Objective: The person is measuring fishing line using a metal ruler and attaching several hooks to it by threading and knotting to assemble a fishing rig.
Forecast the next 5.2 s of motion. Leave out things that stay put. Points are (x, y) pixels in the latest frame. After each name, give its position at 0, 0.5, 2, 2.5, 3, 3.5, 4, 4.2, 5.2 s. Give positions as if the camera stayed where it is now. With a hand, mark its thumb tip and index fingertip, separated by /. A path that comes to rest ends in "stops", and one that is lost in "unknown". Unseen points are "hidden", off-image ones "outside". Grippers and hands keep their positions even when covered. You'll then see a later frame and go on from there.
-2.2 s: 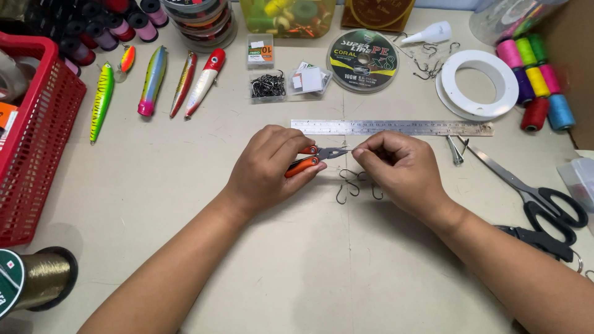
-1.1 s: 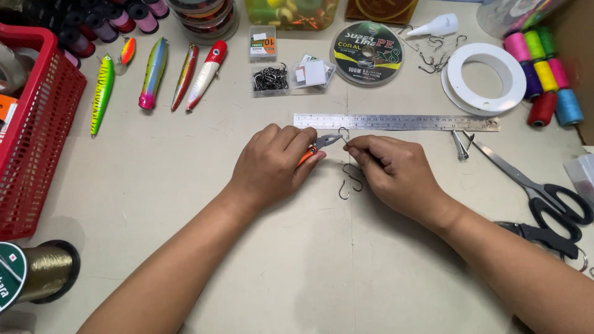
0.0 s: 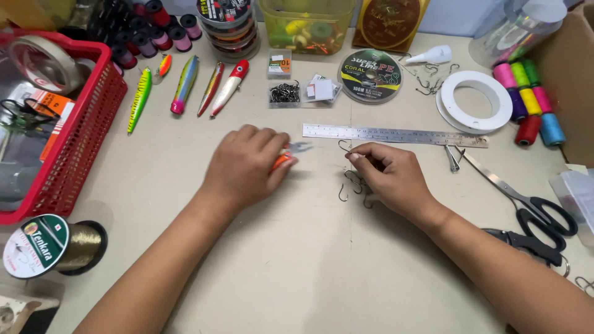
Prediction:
orange-handled pliers: (285, 155) (161, 166) (151, 169) stops
metal nail clipper: (453, 159) (453, 159) (450, 154) (427, 168) (377, 128) (364, 138) (363, 140) (363, 140) (361, 146)
left hand: (293, 160)/(287, 136) (172, 177)/(154, 161) (341, 135)/(347, 132) (336, 132)/(345, 130) (334, 132)/(344, 130) (338, 136)/(350, 135) stops
right hand: (358, 155)/(349, 158) (365, 146)/(355, 147) (448, 160)/(456, 147) (431, 175)/(430, 162) (370, 143)/(376, 116) (360, 151)/(364, 129) (358, 154)/(363, 132) (356, 155)/(363, 132) (357, 160)/(364, 143)

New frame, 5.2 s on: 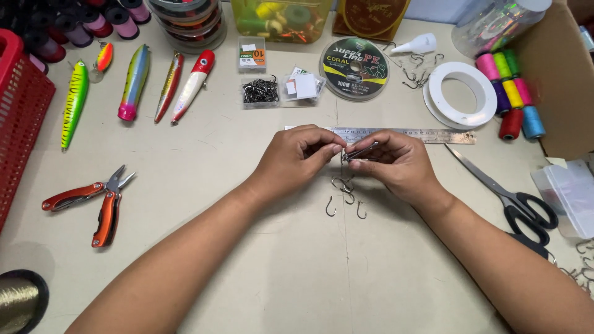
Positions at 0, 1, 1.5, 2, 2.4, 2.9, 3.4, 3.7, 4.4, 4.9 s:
metal nail clipper: (357, 154) (360, 160) (450, 123) (463, 160) (473, 191) stops
fishing line rig with hooks: (343, 186) (346, 188) (346, 189) (347, 195) (344, 191) (357, 191) (372, 188) (372, 187) (349, 195) (345, 196)
left hand: (337, 144)/(343, 142) (335, 146)/(342, 144) (335, 143)/(341, 143) (325, 131)/(332, 128) (306, 145)/(310, 145) (327, 186)/(332, 168) (308, 164)/(315, 161) (305, 152)/(313, 155) (303, 165)/(308, 161) (304, 164)/(310, 160)
right hand: (352, 169)/(359, 149) (352, 171)/(360, 157) (434, 139)/(449, 82) (394, 179)/(389, 169) (364, 176)/(359, 174) (388, 166)/(380, 155) (405, 163)/(393, 151) (402, 178)/(390, 158) (402, 174)/(393, 162) (389, 189)/(384, 182)

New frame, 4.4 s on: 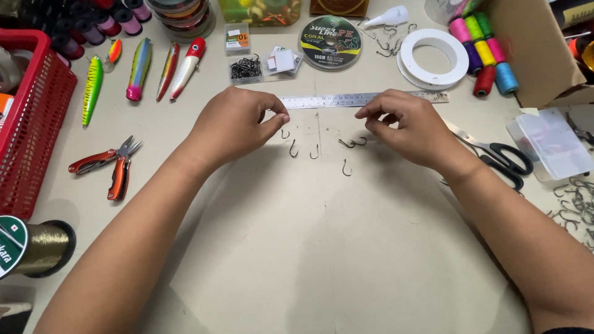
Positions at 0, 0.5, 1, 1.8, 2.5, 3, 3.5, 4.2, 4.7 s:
fishing line rig with hooks: (320, 145) (317, 145) (315, 145) (322, 112) (333, 120) (335, 104) (328, 106) (325, 110) (321, 111)
left hand: (274, 116)/(281, 115) (276, 116)/(283, 114) (267, 114)/(274, 112) (266, 96)/(272, 94) (276, 87)/(282, 84) (271, 85)/(277, 83) (272, 83)/(272, 89) (266, 84)/(267, 90) (261, 81)/(266, 78)
right hand: (369, 124)/(360, 114) (356, 137)/(353, 133) (355, 130)/(351, 128) (386, 107)/(383, 106) (389, 102)/(384, 105) (396, 91)/(393, 89) (390, 106)/(385, 95) (395, 101)/(389, 103) (389, 111)/(384, 96)

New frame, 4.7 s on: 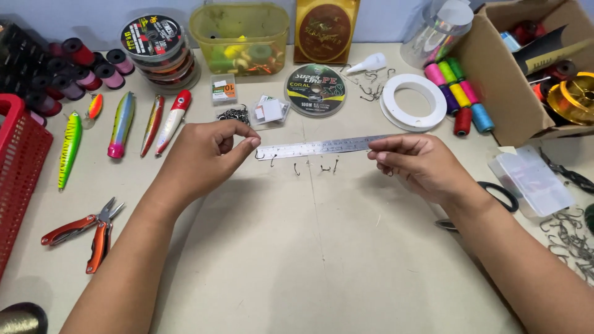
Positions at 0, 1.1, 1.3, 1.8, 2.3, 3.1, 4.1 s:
fishing line rig with hooks: (312, 165) (312, 173) (312, 173) (308, 174) (309, 172) (328, 154) (333, 181)
left hand: (250, 142)/(255, 138) (252, 149)/(259, 146) (251, 149)/(257, 146) (252, 150)/(257, 147) (247, 149)/(253, 147) (249, 145)/(249, 149) (250, 167)/(254, 169)
right hand: (378, 160)/(372, 145) (361, 194)/(346, 170) (359, 192)/(343, 171) (345, 189)/(337, 183) (366, 170)/(360, 168) (396, 142)/(394, 143) (391, 162)/(387, 160)

